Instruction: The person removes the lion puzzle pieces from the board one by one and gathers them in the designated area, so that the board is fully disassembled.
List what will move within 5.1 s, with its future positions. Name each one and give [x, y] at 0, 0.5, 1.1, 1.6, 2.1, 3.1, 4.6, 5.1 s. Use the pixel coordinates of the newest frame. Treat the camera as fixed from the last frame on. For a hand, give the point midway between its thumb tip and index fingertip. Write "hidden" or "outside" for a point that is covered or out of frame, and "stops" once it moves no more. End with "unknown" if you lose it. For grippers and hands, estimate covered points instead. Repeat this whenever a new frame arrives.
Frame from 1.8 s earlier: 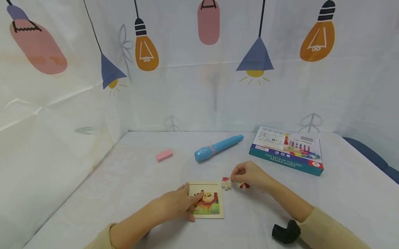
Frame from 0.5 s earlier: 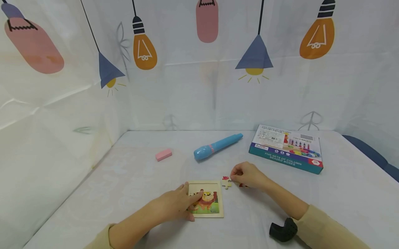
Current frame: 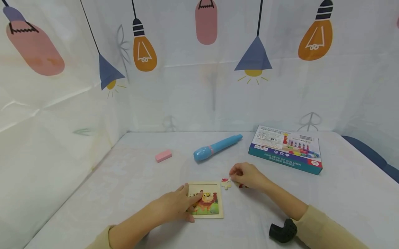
right hand: [232, 179] [234, 173] [228, 181] [221, 198] [217, 206] [216, 206] [215, 200] [215, 203]

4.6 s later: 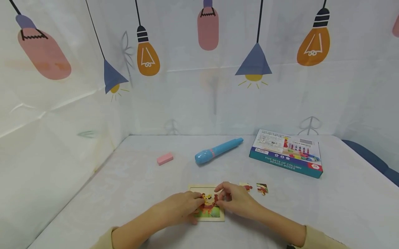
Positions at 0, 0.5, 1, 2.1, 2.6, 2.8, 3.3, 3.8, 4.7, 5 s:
lion face puzzle piece with brown edge: [213, 199] [212, 200] [213, 198] [237, 190] [253, 195] [258, 195] [265, 199] [265, 203] stops
right hand: [216, 202] [216, 205] [217, 199] [242, 193] [258, 195] [263, 196] [268, 199] [270, 204] [269, 209] [270, 208]

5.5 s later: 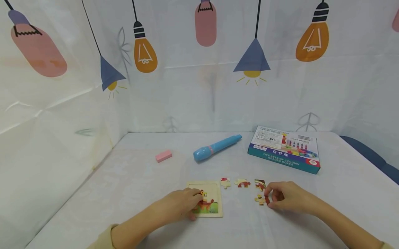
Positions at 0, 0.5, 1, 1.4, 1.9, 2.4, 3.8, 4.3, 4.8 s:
left hand: [200, 213] [199, 214] [197, 216] [197, 218] [197, 217] [193, 222] stops
right hand: [268, 204] [267, 202] [260, 190] [242, 194] [220, 198] [208, 201] [203, 206] [201, 205] [201, 198]

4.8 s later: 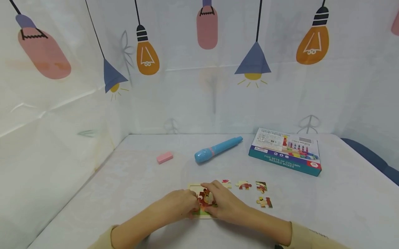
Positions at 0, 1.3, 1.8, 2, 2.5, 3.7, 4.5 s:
lion mane and ear puzzle piece: [206, 196] [208, 193] [219, 190] [222, 193] [232, 196] [246, 198] [246, 199]
right hand: [203, 199] [207, 190] [220, 187] [223, 189] [232, 191] [244, 193] [245, 192]

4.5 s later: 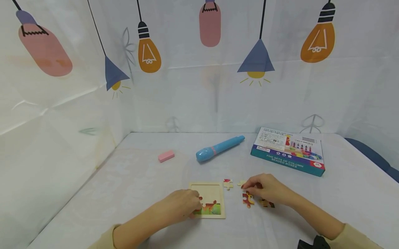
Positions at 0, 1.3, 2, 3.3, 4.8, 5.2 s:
left hand: [195, 222] [197, 209] [195, 204] [193, 206] [196, 203] [195, 203]
right hand: [246, 192] [253, 172] [226, 186] [195, 205] [197, 203] [195, 208]

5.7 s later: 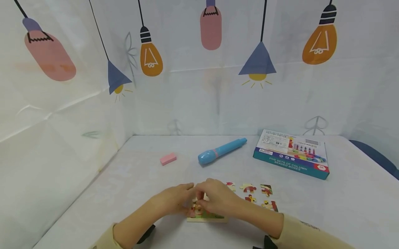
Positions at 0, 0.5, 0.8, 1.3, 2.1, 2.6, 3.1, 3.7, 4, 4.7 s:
cream puzzle piece with green and orange marks: [201, 199] [206, 200] [212, 200] [222, 199] [234, 200] [234, 200] stops
right hand: [199, 206] [207, 202] [211, 201] [223, 197] [234, 198] [233, 200] [233, 201] [232, 202] [232, 206] [223, 205]

